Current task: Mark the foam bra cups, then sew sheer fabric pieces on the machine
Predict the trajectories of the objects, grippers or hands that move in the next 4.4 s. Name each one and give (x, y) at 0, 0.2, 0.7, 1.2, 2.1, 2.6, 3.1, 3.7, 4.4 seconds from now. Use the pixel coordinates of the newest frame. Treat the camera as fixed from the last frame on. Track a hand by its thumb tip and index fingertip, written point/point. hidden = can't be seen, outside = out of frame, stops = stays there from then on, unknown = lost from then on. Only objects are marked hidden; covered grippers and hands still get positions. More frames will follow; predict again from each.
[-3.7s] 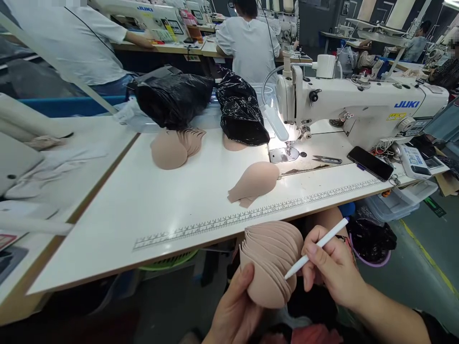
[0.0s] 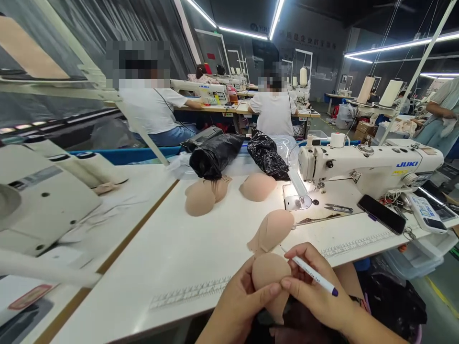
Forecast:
white marking pen: (311, 272) (327, 254) (321, 267) (321, 287) (318, 251) (323, 248) (328, 231) (313, 247) (320, 245)
thin stack of beige foam cups: (271, 279) (271, 293) (269, 292) (289, 299) (279, 310) (260, 297) (201, 191) (199, 196) (199, 196)
loose pile of beige foam cups: (273, 230) (273, 230) (273, 230) (273, 230) (273, 230) (273, 230) (273, 230) (285, 227) (291, 228)
left hand: (280, 283)/(278, 263) (284, 282)/(280, 276) (281, 279)/(276, 273) (303, 305)/(289, 301) (296, 293)/(282, 306) (267, 270)/(264, 283) (236, 192)/(232, 197) (286, 242)/(283, 247) (261, 230)/(265, 227)
right hand: (286, 277)/(289, 262) (315, 250)/(309, 256) (313, 262)/(309, 275) (299, 291)/(301, 269) (311, 248)/(307, 268) (318, 244)/(313, 262) (322, 229)/(316, 242) (305, 246)/(298, 232) (314, 242)/(308, 229)

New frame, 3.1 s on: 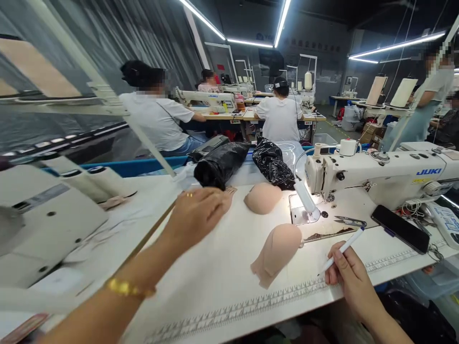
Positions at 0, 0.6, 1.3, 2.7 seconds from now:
white marking pen: (342, 249) (327, 270) (334, 266) (374, 264)
loose pile of beige foam cups: (278, 251) (295, 242) (301, 244) (317, 258)
left hand: (241, 206)/(237, 210) (295, 261)/(292, 266) (268, 247)/(272, 242) (310, 267)/(295, 281)
right hand: (336, 248)/(329, 261) (317, 268)/(308, 252) (327, 262)/(319, 247) (355, 250)/(351, 244)

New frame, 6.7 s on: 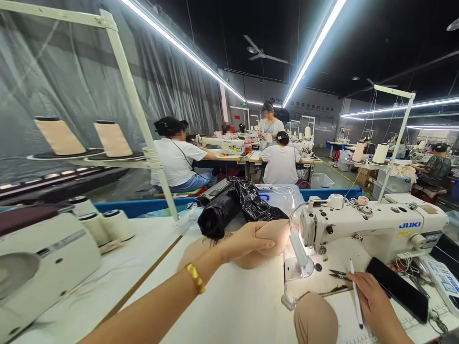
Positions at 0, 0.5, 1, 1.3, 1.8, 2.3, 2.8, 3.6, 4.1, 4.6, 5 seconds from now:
white marking pen: (356, 294) (348, 292) (335, 288) (335, 288) (335, 288) (335, 288) (335, 288) (335, 288) (335, 288) (336, 281) (360, 332)
loose pile of beige foam cups: (316, 320) (316, 320) (316, 320) (316, 320) (316, 320) (319, 339) (313, 340) (324, 334) stops
thin stack of beige foam cups: (273, 237) (258, 317) (277, 338) (268, 316) outside outside outside outside outside (218, 333) outside
single beige foam cup: hidden (252, 293) (252, 293) (252, 293) (252, 293) (252, 293) (257, 282) (263, 336) (268, 325) (276, 306) (276, 306)
left hand: (278, 243)/(278, 237) (255, 335)/(265, 305) (267, 300)/(271, 275) (265, 292)/(267, 280) (269, 311)/(266, 309) (197, 330)/(193, 325) (253, 297)/(244, 305) (250, 290)/(246, 306) (254, 316)/(256, 298) (222, 331)/(216, 320) outside
right hand: (360, 288)/(344, 276) (312, 325)/(303, 290) (311, 302)/(305, 295) (346, 299)/(340, 296) (288, 340)/(282, 303) (343, 321)/(341, 314) (332, 332)/(322, 326) (291, 325)/(295, 327) outside/(270, 342) (338, 290)/(334, 280) (352, 325)/(346, 318)

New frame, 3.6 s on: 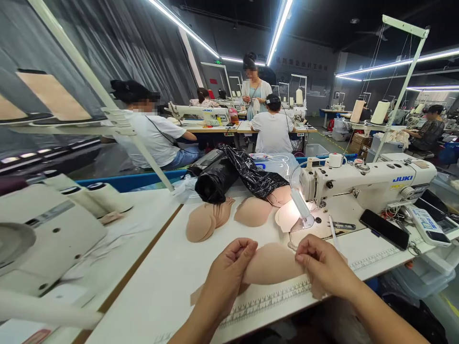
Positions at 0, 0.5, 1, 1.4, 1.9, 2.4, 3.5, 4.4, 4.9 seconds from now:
white marking pen: (334, 232) (334, 232) (331, 228) (353, 257) (349, 283) (343, 283) (323, 305) (337, 281) (355, 280)
thin stack of beige foam cups: (202, 291) (202, 291) (233, 271) (273, 305) (294, 310) (290, 309) (288, 294) (282, 304) (200, 225)
single beige foam cup: (273, 264) (276, 258) (280, 249) stops
left hand: (256, 238)/(254, 251) (262, 254)/(262, 244) (236, 269)/(229, 263) (270, 293)/(275, 279) (297, 303)/(294, 285) (291, 300)/(294, 288) (280, 293)/(286, 279) (283, 299)/(284, 286) (215, 218)/(204, 207)
right hand: (295, 259)/(299, 260) (284, 272)/(279, 270) (333, 235)/(330, 228) (346, 254)/(341, 250) (337, 279)/(333, 283) (339, 272)/(337, 287) (311, 314)/(314, 294) (332, 274)/(328, 289) (352, 273)/(345, 281)

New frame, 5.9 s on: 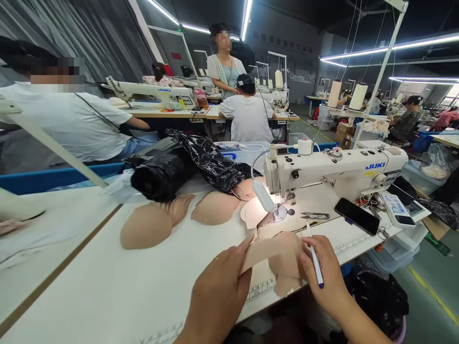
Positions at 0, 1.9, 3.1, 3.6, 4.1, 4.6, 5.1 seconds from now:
white marking pen: (315, 257) (316, 248) (269, 283) (288, 304) (284, 343) (328, 334) outside
loose pile of beige foam cups: (288, 261) (285, 259) (245, 296) outside outside outside outside
single beige foam cup: (261, 251) hidden (195, 256) stops
right hand: (305, 255)/(300, 244) (306, 245)/(300, 239) (260, 300)/(247, 282) (273, 309)/(263, 290) (297, 338)/outside (304, 336)/(300, 313) outside

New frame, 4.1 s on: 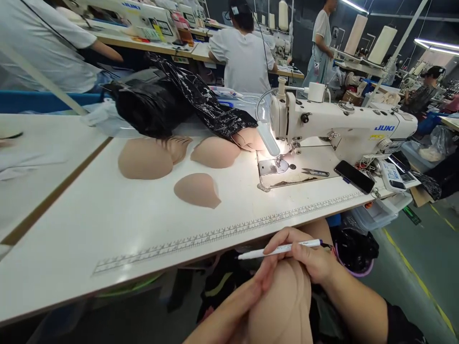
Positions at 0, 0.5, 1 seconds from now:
white marking pen: (283, 249) (320, 249) (295, 266)
loose pile of beige foam cups: (281, 304) (274, 294) (273, 311)
left hand: (261, 286)/(278, 266) (250, 276)/(263, 248) (264, 283)/(276, 257)
right hand: (296, 245)/(269, 255) (299, 249)/(297, 235) (280, 269)/(273, 258)

